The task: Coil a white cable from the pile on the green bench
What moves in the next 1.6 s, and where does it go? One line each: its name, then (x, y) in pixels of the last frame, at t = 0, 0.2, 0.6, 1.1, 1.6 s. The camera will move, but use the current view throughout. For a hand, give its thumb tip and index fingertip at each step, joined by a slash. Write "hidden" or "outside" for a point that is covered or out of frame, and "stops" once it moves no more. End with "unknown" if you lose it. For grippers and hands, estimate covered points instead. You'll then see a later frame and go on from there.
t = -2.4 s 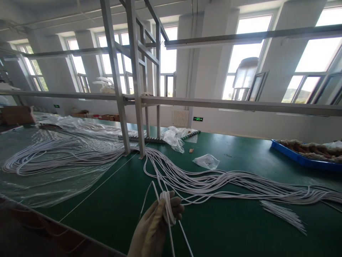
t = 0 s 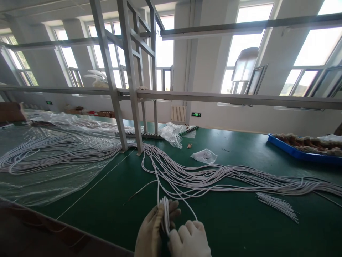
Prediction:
white cable: (166, 216) (161, 213) (180, 226) (189, 236) (196, 240)
left hand: (171, 214)/(168, 206) (161, 204)/(163, 201) (177, 216)/(174, 220) (185, 218)/(188, 222) (197, 218)/(199, 221)

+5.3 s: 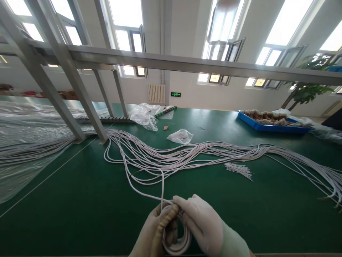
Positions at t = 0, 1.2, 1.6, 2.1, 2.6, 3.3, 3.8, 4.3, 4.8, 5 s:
white cable: (176, 228) (174, 227) (170, 224) (169, 226) (170, 222) (172, 217) (172, 225) (170, 224) (171, 216) (170, 222)
white twist tie: hidden hidden (183, 207) (181, 210) (179, 220) (183, 219) (186, 219) (184, 213) (184, 210) (183, 209)
left hand: (183, 240)/(179, 208) (183, 216)/(181, 205) (174, 211)/(173, 201) (175, 212)/(174, 204) unknown
right hand: (185, 217)/(172, 201) (185, 210)/(170, 197) (190, 193)/(180, 188) (180, 217)/(181, 218) (178, 209)/(182, 212) unknown

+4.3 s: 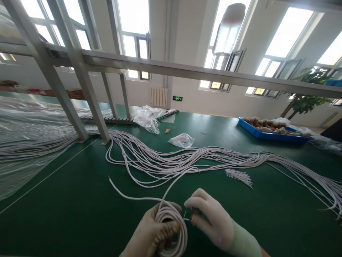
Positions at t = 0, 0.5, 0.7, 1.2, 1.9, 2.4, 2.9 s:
white cable: (172, 228) (173, 220) (171, 227) (175, 222) (175, 225) (170, 225) (168, 218)
white twist tie: (185, 218) (185, 215) (185, 214) (186, 219) (186, 222) (182, 215) (179, 207)
left hand: (183, 222)/(178, 209) (183, 222)/(182, 210) (182, 221)/(176, 207) (186, 219)/(185, 210) (187, 224)/(186, 214) (179, 206)/(177, 206) (173, 201)/(172, 197)

